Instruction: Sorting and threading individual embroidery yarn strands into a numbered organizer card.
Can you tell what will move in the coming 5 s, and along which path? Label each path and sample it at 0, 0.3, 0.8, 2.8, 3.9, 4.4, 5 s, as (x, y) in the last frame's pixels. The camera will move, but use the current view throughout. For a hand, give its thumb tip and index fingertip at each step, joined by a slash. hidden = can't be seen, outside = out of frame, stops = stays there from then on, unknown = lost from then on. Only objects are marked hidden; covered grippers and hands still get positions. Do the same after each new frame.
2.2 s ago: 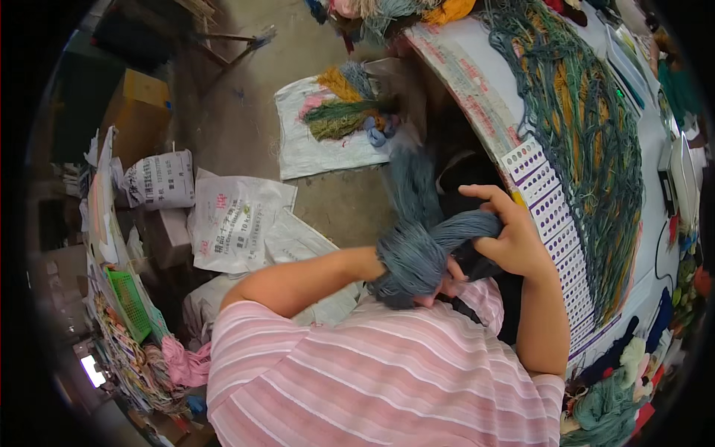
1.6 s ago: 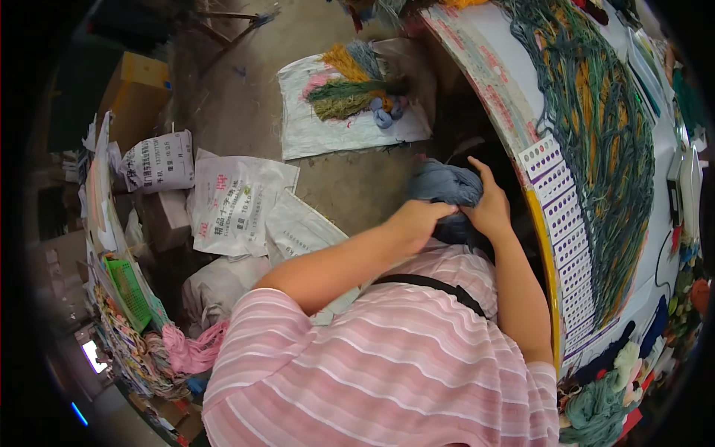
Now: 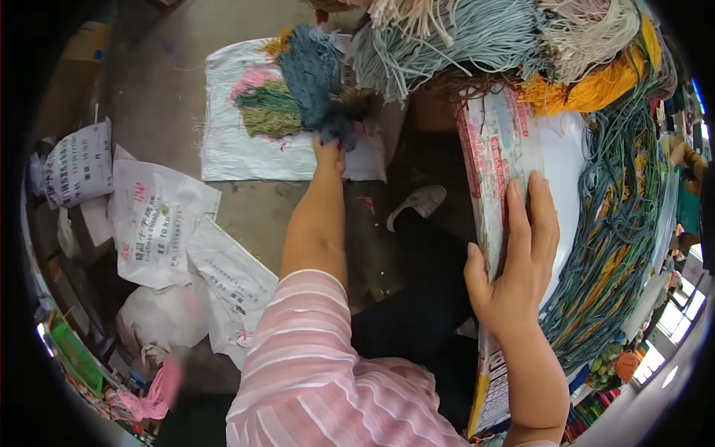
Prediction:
blue-gray yarn skein: (313, 80) (298, 81) (321, 88) (334, 96) stops
cream yarn skein: (411, 13) (411, 13) (411, 13) hidden (495, 440) (489, 446) outside
left hand: (335, 137)/(319, 129) (312, 129)/(287, 134) (347, 152)/(349, 128) unknown
right hand: (490, 250)/(516, 187) (485, 254)/(511, 189) (483, 254)/(517, 192) outside outside (505, 442)/(517, 439) (447, 423)/(442, 415)

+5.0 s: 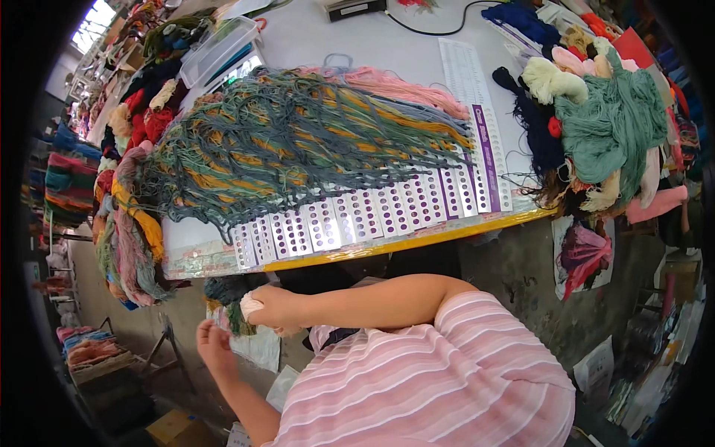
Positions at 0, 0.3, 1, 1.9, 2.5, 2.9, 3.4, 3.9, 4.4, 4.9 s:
cream yarn skein: (255, 308) (260, 289) (214, 309) (172, 352) (192, 332) (195, 314) (197, 311) (197, 313) (197, 314) (205, 313)
left hand: (216, 328)/(211, 322) (257, 319)/(254, 315) (214, 309)/(230, 284) (158, 360)/(147, 324) (190, 334)/(189, 300) (211, 314)/(190, 280) (210, 311)/(194, 278) (209, 315)/(198, 280) (206, 315)/(197, 279) (201, 317)/(201, 278)
right hand: (253, 320)/(259, 318) (254, 299)/(260, 299) (252, 314)/(244, 304) (216, 299)/(211, 295) (216, 311)/(219, 314) (227, 307)/(229, 311) (231, 302)/(233, 307) (235, 309)/(234, 310) (237, 311)/(233, 311) (242, 316)/(235, 304)

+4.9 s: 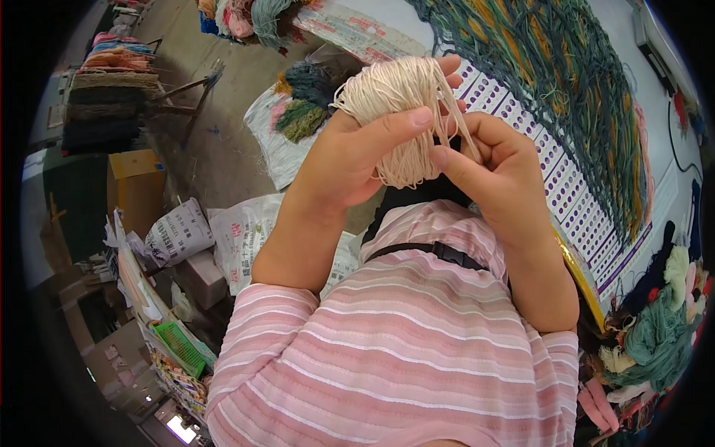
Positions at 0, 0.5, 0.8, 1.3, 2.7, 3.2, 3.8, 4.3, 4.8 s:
cream yarn skein: (394, 101) (391, 98) (389, 98) (390, 101) (386, 96) (279, 111) (238, 65) (385, 51) (412, 59)
thin bunch of cream strands: hidden hidden hidden hidden hidden (626, 226) (642, 267) (577, 151) (571, 145)
left hand: (425, 108)/(444, 65) (437, 132)/(444, 63) (436, 130)/(443, 64) (436, 125)/(442, 68) (426, 123)/(436, 60) (213, 90)/(208, 103) (217, 57)/(253, 17) (413, 33)/(422, 33) (455, 64)/(451, 70)
right hand: (442, 156)/(439, 133) (451, 158)/(444, 153) (452, 156)/(447, 155) (467, 140)/(461, 137) (443, 143)/(439, 137) (697, 241)/(697, 227) (703, 223)/(700, 195) (465, 64)/(463, 70) (463, 72)/(462, 76)

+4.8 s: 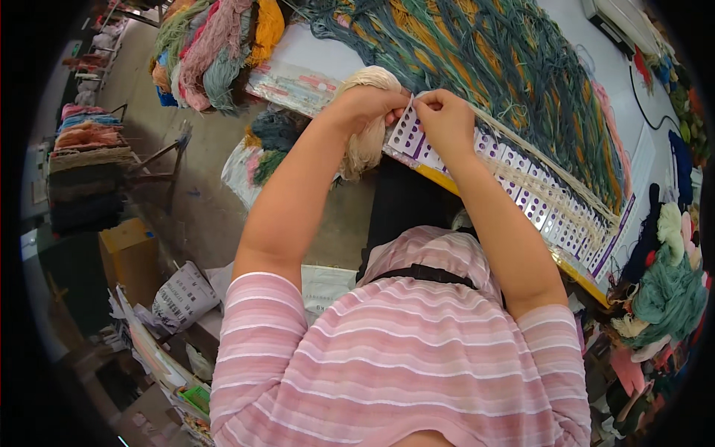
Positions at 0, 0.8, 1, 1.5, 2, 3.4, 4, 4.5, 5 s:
cream yarn skein: (366, 106) (342, 93) (372, 97) (257, 97) (340, 116) (338, 171) (340, 168) (347, 170) (364, 187)
thin bunch of cream strands: (536, 160) (517, 151) (510, 151) (322, 54) (330, 99) stops
left hand: (410, 101)/(407, 109) (359, 62)/(368, 68) (409, 107)/(413, 97) (216, 10)/(216, 15) (368, 87)/(417, 86) (402, 186)/(388, 106) (401, 182)/(392, 105) (405, 185)/(412, 115) (360, 159)/(422, 120)
right hand: (419, 107)/(418, 111) (436, 105)/(438, 94) (432, 106)/(434, 79) (430, 111)/(429, 100) (377, 139)/(377, 117) (433, 200)/(414, 197) (438, 202)/(419, 199) (451, 200)/(429, 199) (410, 201)/(402, 182)

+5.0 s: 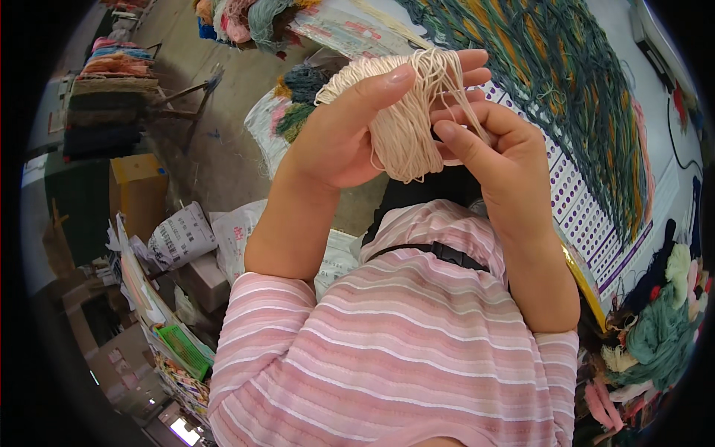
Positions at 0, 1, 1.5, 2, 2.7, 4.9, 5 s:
cream yarn skein: (397, 106) (373, 107) (370, 112) (357, 84) (371, 103) (248, 111) (253, 87)
left hand: (402, 56)/(466, 59) (355, 46)/(446, 59) (350, 54)/(451, 64) (419, 98)/(439, 52) (388, 90)/(446, 55) (181, 56)/(199, 30) (206, 46)/(231, 16)
right hand: (442, 134)/(435, 116) (461, 110)/(456, 109) (417, 142)/(415, 133) (439, 141)/(424, 132) (417, 142)/(415, 129) unknown

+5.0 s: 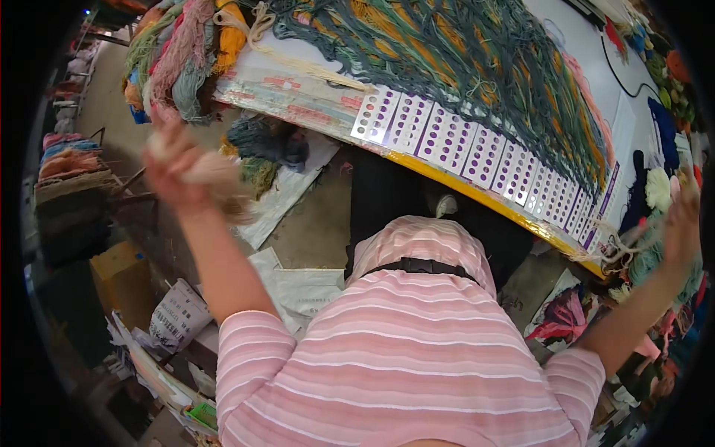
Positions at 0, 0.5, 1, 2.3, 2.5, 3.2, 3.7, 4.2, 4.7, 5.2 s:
cream yarn skein: (203, 170) (331, 96) (349, 99) (328, 78) (255, 77) (347, 136) (366, 164) (348, 155) (354, 145) (344, 139)
thin bunch of cream strands: (614, 246) (532, 139) (526, 135) (490, 133) (338, 67) (314, 53) stops
left hand: (150, 144)/(163, 108) (374, 93)/(381, 90) (392, 91)/(387, 103) (352, 69)/(352, 73) (240, 12)/(241, 18) (361, 95)/(410, 91) (389, 137)/(430, 123) (402, 167)/(404, 103) (416, 167)/(404, 92) (422, 161)/(408, 95)
right hand: (691, 220)/(692, 196) (401, 90)/(403, 95) (401, 94)/(406, 93) (413, 103)/(413, 89) (412, 107)/(411, 91) (384, 137)/(381, 118) (415, 176)/(404, 164) (428, 187)/(418, 182) (440, 179)/(427, 175) (420, 188)/(415, 180)

